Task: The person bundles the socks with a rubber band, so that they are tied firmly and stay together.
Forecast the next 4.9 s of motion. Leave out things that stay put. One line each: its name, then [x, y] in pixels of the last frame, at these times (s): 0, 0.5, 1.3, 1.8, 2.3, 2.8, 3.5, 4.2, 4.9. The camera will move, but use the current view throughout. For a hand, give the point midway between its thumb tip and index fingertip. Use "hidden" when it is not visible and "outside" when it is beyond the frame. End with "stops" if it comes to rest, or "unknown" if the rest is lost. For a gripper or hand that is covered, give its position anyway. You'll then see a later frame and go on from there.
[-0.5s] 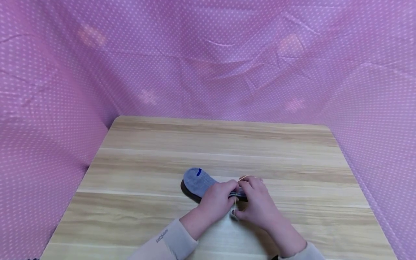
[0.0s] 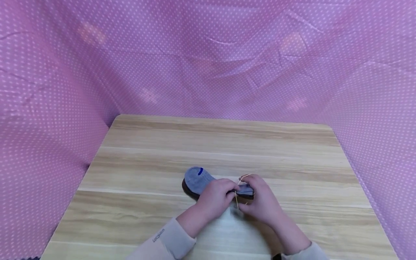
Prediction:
stack of gray and brown socks: [215, 187] [222, 186] [222, 182] [222, 179] [223, 172] [220, 167] [221, 169] [225, 177] [226, 186]
yellow rubber band: [237, 191] [239, 192] [247, 184] [245, 177] [243, 172] [240, 168] [244, 171] [246, 183] [242, 187]
left hand: [235, 190] [233, 191] [225, 183] [220, 178] [212, 168] [209, 165] [208, 167] [219, 174] [231, 185]
right hand: [237, 192] [240, 192] [252, 178] [257, 170] [254, 168] [257, 167] [261, 161] [236, 180] [231, 186]

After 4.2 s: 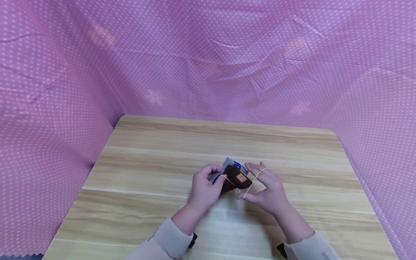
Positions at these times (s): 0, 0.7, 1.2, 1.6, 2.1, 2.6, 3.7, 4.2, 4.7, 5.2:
stack of gray and brown socks: [228, 178] [228, 186] [230, 191] [230, 191] [233, 191] [233, 191] [236, 196] stops
yellow rubber band: [248, 184] [244, 188] [243, 192] [241, 195] [239, 195] [241, 195] [256, 198] [258, 194] stops
left hand: [221, 174] [234, 186] [239, 191] [239, 194] [236, 189] [237, 189] [250, 214] [247, 212] [243, 217] [243, 216]
right hand: [239, 181] [233, 187] [233, 200] [233, 203] [238, 197] [241, 196] [255, 189] [258, 184] [260, 187] [253, 186]

